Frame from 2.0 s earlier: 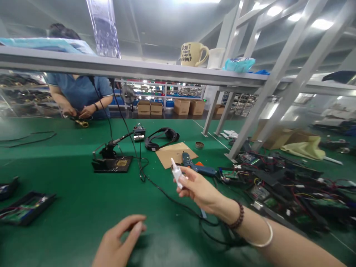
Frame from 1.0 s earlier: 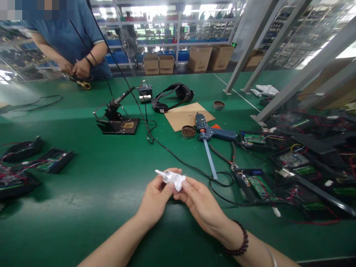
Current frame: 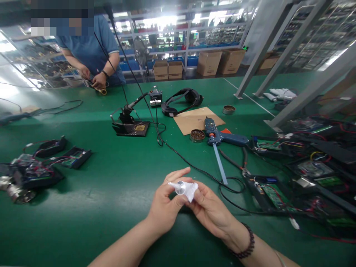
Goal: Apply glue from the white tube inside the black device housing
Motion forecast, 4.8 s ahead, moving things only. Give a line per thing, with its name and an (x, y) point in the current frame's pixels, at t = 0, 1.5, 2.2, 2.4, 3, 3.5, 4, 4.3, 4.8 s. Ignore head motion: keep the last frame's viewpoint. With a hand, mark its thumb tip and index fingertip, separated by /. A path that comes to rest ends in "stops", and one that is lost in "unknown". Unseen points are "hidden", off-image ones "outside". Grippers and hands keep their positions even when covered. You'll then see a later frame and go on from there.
white glue tube: (186, 190) outside (340, 250) (318, 250) (238, 197) (219, 205) (241, 167) (254, 205) (191, 221)
black device housing with wired cover: (320, 203) (315, 209) (276, 259) outside outside (202, 255) (184, 237) (193, 245) (193, 249)
left hand: (191, 196)/(193, 181) (323, 248)/(298, 222) (237, 252)/(241, 214) outside/(254, 239) outside/(183, 235) outside/(201, 220) outside/(179, 208) outside/(177, 211) outside/(183, 218)
right hand: (196, 191)/(185, 183) outside (352, 250)/(319, 230) (326, 254)/(294, 231) (247, 199)/(238, 197) (226, 200)/(218, 197) (246, 170)/(241, 167) (259, 205)/(252, 199) (198, 228)/(190, 222)

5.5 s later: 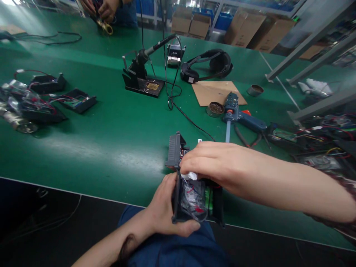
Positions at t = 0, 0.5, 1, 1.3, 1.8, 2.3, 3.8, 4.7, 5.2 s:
white glue tube: (192, 176) (189, 174) (197, 177) (206, 176) (200, 176) (216, 179) (228, 182) (236, 191) (235, 199)
left hand: (197, 226)/(186, 175) (198, 225)/(187, 178) (199, 229)/(187, 181) (198, 231)/(188, 181) (201, 226)/(190, 176) (207, 228)/(197, 179) (203, 228)/(195, 181) (202, 225)/(192, 180) (196, 224)/(187, 180)
right hand: (191, 171)/(185, 183) (202, 178)/(188, 184) (223, 189)/(196, 191) (235, 189)/(205, 188) (221, 187)/(200, 190) (244, 191)/(213, 191) (250, 193)/(224, 190) (241, 192)/(231, 186) (239, 201)/(230, 197)

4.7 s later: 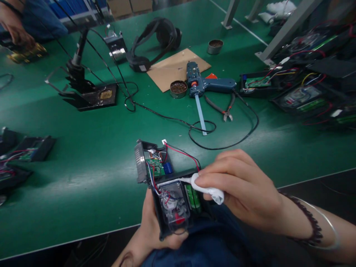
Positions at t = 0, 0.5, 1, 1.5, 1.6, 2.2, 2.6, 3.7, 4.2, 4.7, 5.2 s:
white glue tube: (202, 186) (205, 194) (210, 206) (224, 193) (225, 185) (220, 180) (225, 185) (208, 207) (205, 200) (208, 208) (205, 202)
left hand: (187, 231)/(168, 185) (184, 230)/(165, 186) (182, 228)/(165, 185) (181, 226)/(164, 182) (182, 226)/(165, 181) (184, 226)/(167, 182) (185, 226)/(169, 183) (184, 226)/(168, 185) stops
right hand: (208, 185)/(197, 183) (209, 195)/(200, 193) (218, 216)/(206, 210) (225, 194)/(216, 190) (224, 181)/(217, 180) (225, 173)/(215, 173) (225, 184)/(219, 181) (216, 208)/(204, 209) (214, 200)/(199, 200) (219, 212)/(203, 209) (220, 204)/(199, 202)

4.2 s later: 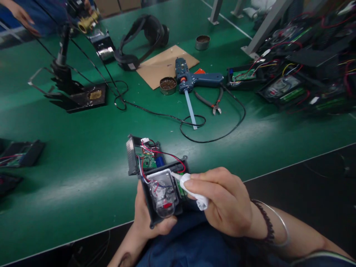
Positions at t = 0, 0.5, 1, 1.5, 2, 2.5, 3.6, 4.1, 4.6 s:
white glue tube: (191, 188) (195, 196) (191, 190) (196, 192) (197, 190) (191, 181) (201, 206) (202, 209) (201, 214)
right hand: (199, 188)/(186, 188) (204, 198)/(190, 197) (205, 190)/(186, 190) (205, 189)/(190, 191) (203, 188)/(192, 188) (197, 180)/(184, 180) (207, 207)/(193, 205) (208, 208)/(196, 207) (208, 210)/(194, 212)

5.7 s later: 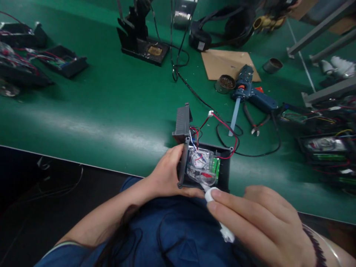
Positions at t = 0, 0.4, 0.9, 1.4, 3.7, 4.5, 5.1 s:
white glue tube: (214, 202) (212, 202) (210, 202) hidden (185, 170) (185, 164) (191, 149)
black device housing with wired cover: (206, 168) (206, 168) (206, 169) (205, 172) (193, 179) (193, 174) (196, 171)
left hand: (210, 201)/(194, 148) (210, 201)/(195, 148) (207, 196)/(196, 151) (199, 188)/(193, 153) (205, 190)/(193, 159) (208, 191)/(193, 160) (205, 193)/(190, 149)
right hand: (229, 222)/(205, 209) (229, 223)/(207, 211) (222, 219)/(204, 210) unknown

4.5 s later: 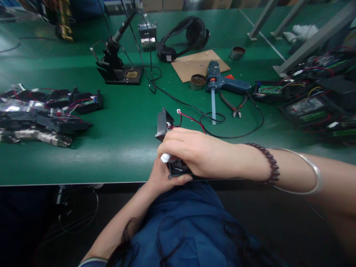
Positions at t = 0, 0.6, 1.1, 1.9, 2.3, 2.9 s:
white glue tube: (166, 158) (167, 145) (168, 150) (166, 143) (168, 142) (162, 151)
left hand: (195, 177)/(183, 155) (195, 180)/(178, 147) (196, 179)/(179, 148) (194, 178)/(175, 145) (195, 180)/(178, 147) (194, 175)/(181, 147)
right hand: (177, 156)/(159, 160) (175, 141)/(161, 150) (177, 143)/(161, 152) (174, 137)/(160, 143) (175, 139)/(161, 146) (165, 147)/(161, 151)

